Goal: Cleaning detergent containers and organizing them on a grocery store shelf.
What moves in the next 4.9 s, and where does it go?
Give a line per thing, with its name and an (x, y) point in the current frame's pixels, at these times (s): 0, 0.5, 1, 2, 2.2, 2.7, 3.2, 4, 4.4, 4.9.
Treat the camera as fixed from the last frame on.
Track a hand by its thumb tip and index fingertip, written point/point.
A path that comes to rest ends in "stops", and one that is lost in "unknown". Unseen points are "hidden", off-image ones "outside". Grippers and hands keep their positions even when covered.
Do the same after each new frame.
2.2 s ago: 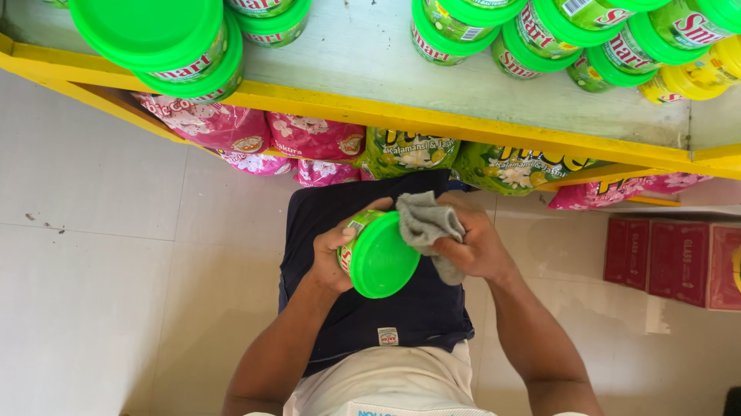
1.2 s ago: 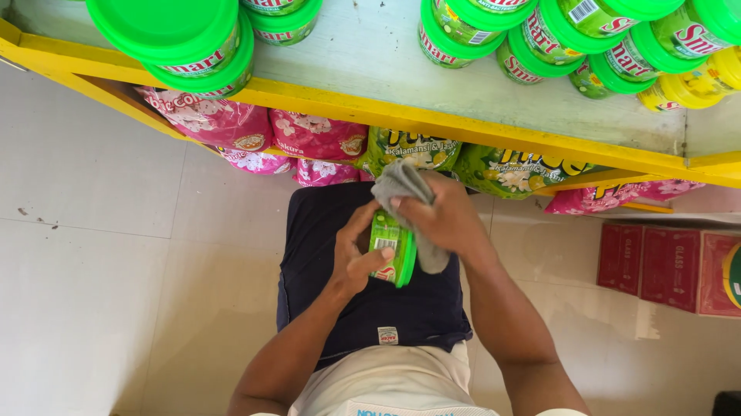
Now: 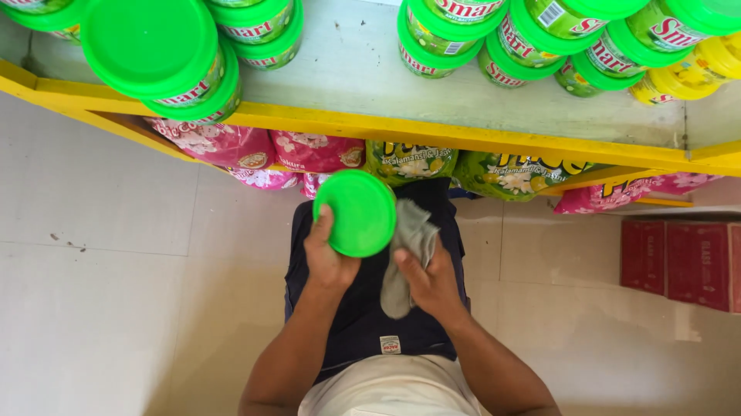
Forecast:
green Smart detergent tub: (354, 213) (361, 50) (353, 51) (358, 6) (356, 19) stops
green Smart detergent tub: (153, 49) (153, 49) (153, 49) (153, 49) (153, 49) (153, 49) (167, 33) (299, 177) (346, 189) (374, 193)
gray cleaning cloth: (409, 250) (409, 241) (408, 243) (407, 243) (408, 244) (400, 245) (399, 244) (438, 232) (448, 231) (445, 231)
left hand: (326, 210)/(334, 194) (353, 60)/(311, 20) (387, 81)/(303, 24) (372, 57)/(347, 19) (375, 74)/(354, 34) (232, 111)/(121, 106) (232, 76)/(84, 45) (277, 223)/(252, 137) (314, 207)/(327, 156) (327, 181)/(363, 163)
right hand: (395, 250)/(398, 228) (404, 226)/(400, 215) (404, 226)/(397, 212) (401, 227)/(397, 214) (403, 226)/(399, 210) (394, 232)/(389, 220) (394, 231)/(389, 218) (448, 227)/(441, 207) (455, 246)/(450, 227) (425, 246)/(426, 229)

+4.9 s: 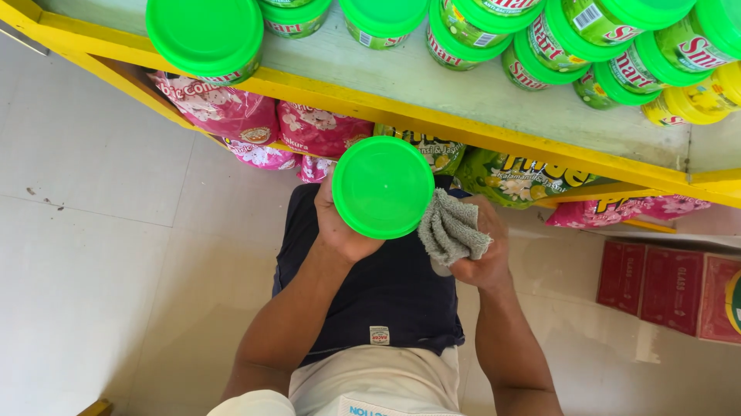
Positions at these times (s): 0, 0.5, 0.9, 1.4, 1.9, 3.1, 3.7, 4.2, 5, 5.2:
green Smart detergent tub: (382, 187) (389, 185) (381, 184) (370, 184) (384, 227) (412, 277) (408, 276) (397, 261) (382, 237) (357, 192)
gray cleaning cloth: (452, 231) (444, 243) (428, 261) (419, 272) (448, 245) (423, 225) (416, 227) (444, 211) (456, 238) (406, 265)
left hand: (339, 169)/(375, 155) (343, 169)/(369, 153) (362, 196)/(356, 141) (385, 217)/(346, 155) (396, 257)/(370, 190) (398, 245)/(412, 258) (394, 246)/(412, 252) (374, 249)/(412, 218) (345, 265)/(383, 182) (323, 239)/(368, 162)
right hand: (431, 243)/(433, 228) (431, 250)/(429, 234) (407, 258)/(410, 248) (411, 264)/(405, 236) (448, 226)/(437, 211) (424, 267)/(414, 235) (407, 252)/(423, 228) (424, 230)/(428, 219) (426, 231)/(436, 236) (380, 262)/(387, 263)

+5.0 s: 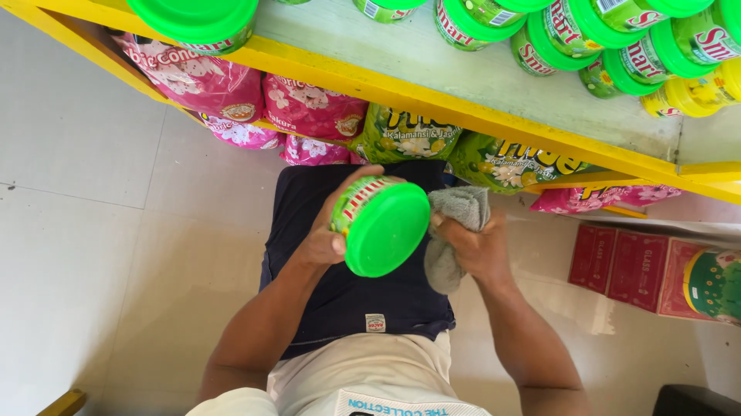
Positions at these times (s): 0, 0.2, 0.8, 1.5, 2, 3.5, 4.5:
green Smart detergent tub: (381, 224) (354, 176) (354, 216) (380, 242) (386, 257) (384, 258) (363, 201)
gray cleaning cloth: (456, 225) (405, 253) (459, 198) (459, 212) (451, 236) (451, 232) (404, 271)
left hand: (343, 254)/(381, 166) (319, 226)/(365, 144) (291, 175)/(396, 178) (337, 238)/(401, 195) (351, 253)/(411, 212) (354, 259)/(400, 213) (336, 234)/(338, 160)
right hand: (426, 218)/(436, 224) (378, 250)/(385, 251) (447, 215)/(451, 168) (439, 233)/(442, 206) (434, 245)/(424, 215) (433, 235)/(428, 220) (401, 220)/(408, 219)

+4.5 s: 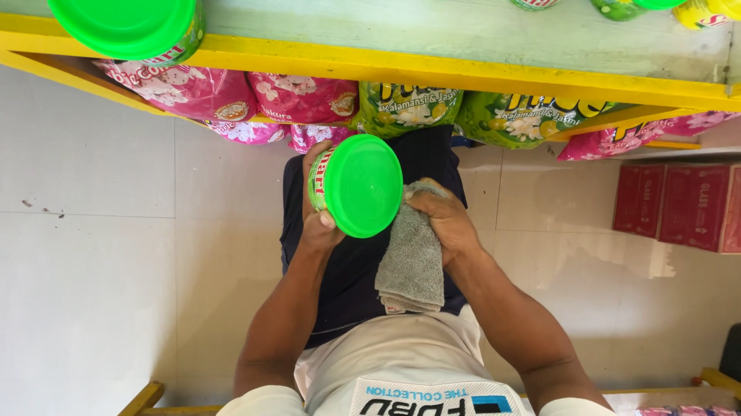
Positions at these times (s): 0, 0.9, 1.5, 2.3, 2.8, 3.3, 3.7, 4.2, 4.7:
green Smart detergent tub: (357, 186) (374, 174) (380, 183) (374, 186) (378, 186) (360, 189) (357, 195) (376, 206) (390, 238)
gray cleaning cloth: (413, 251) (449, 200) (441, 222) (426, 236) (432, 229) (420, 234) (424, 237) (456, 233) (489, 209)
left hand: (331, 224)/(327, 145) (320, 143)/(375, 155) (332, 156)/(375, 160) (334, 170)/(361, 155) (346, 168)/(362, 154) (367, 202)/(333, 155) (388, 224)/(320, 165) (408, 246)/(358, 187) (399, 287)/(378, 213)
right hand: (405, 198)/(412, 196) (427, 197)/(426, 186) (429, 242)/(418, 227) (409, 232)/(401, 217) (417, 231)/(418, 225) (399, 224)/(403, 227) (396, 228)/(403, 223) (418, 207)/(416, 188) (426, 201)/(424, 181)

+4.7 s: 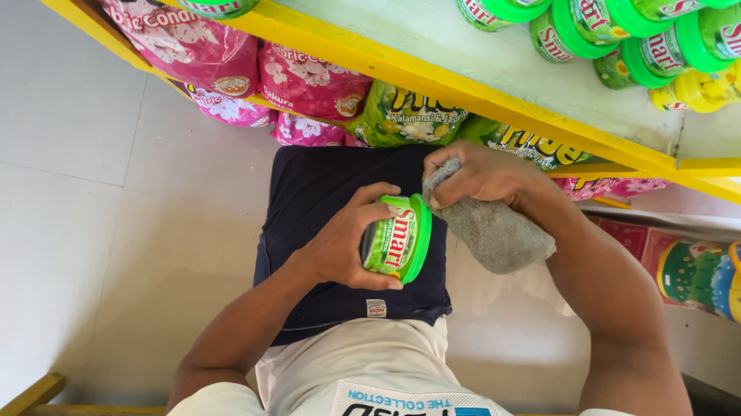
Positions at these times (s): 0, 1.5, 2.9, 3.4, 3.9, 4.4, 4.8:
green Smart detergent tub: (398, 238) (384, 202) (401, 222) (391, 228) (378, 203) (386, 213) (378, 217)
gray cleaning cloth: (486, 224) (445, 222) (466, 209) (494, 167) (432, 244) (458, 235) (491, 234)
left hand: (398, 287)/(392, 211) (340, 211)/(368, 144) (367, 185)/(403, 195) (365, 188)/(385, 206) (370, 196)/(368, 151) (356, 223)/(377, 167) (325, 191)/(384, 192)
right hand: (430, 209)/(426, 190) (427, 201)/(442, 178) (450, 200)/(441, 197) (418, 221)/(403, 204) (414, 234)/(417, 225) (482, 185)/(486, 166) (522, 210)/(515, 171)

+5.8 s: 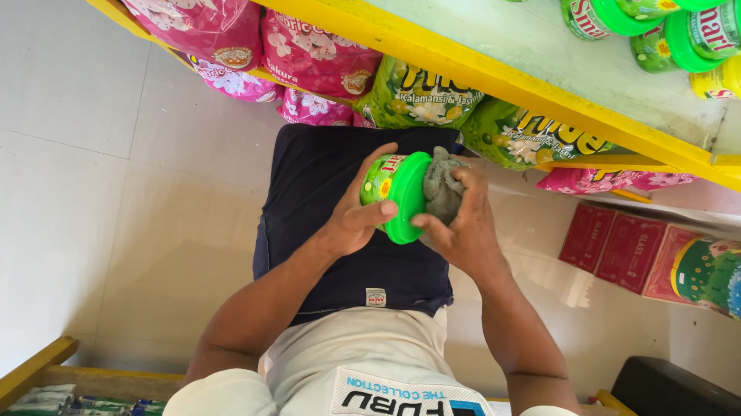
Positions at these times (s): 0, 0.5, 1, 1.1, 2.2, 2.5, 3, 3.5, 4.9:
green Smart detergent tub: (397, 195) (390, 184) (399, 198) (397, 201) (395, 214) (378, 181) (387, 196) (372, 187) (378, 187)
gray cleaning cloth: (441, 192) (447, 228) (432, 227) (432, 234) (450, 209) (445, 263) (437, 219) (409, 245) (427, 212)
left hand: (395, 209)/(394, 142) (377, 196)/(377, 135) (401, 218)/(394, 145) (399, 218)/(393, 147) (363, 212)/(408, 165) (332, 176)/(377, 130) (364, 221)/(383, 136) (350, 204)/(366, 128) (349, 208)/(368, 126)
right hand: (405, 221)/(454, 169) (448, 202)/(454, 180) (429, 193)/(435, 177) (421, 205)/(427, 188) (439, 209)/(448, 180) (446, 255)/(453, 232) (436, 194)/(455, 173) (397, 232)/(401, 207) (426, 185)/(445, 171)

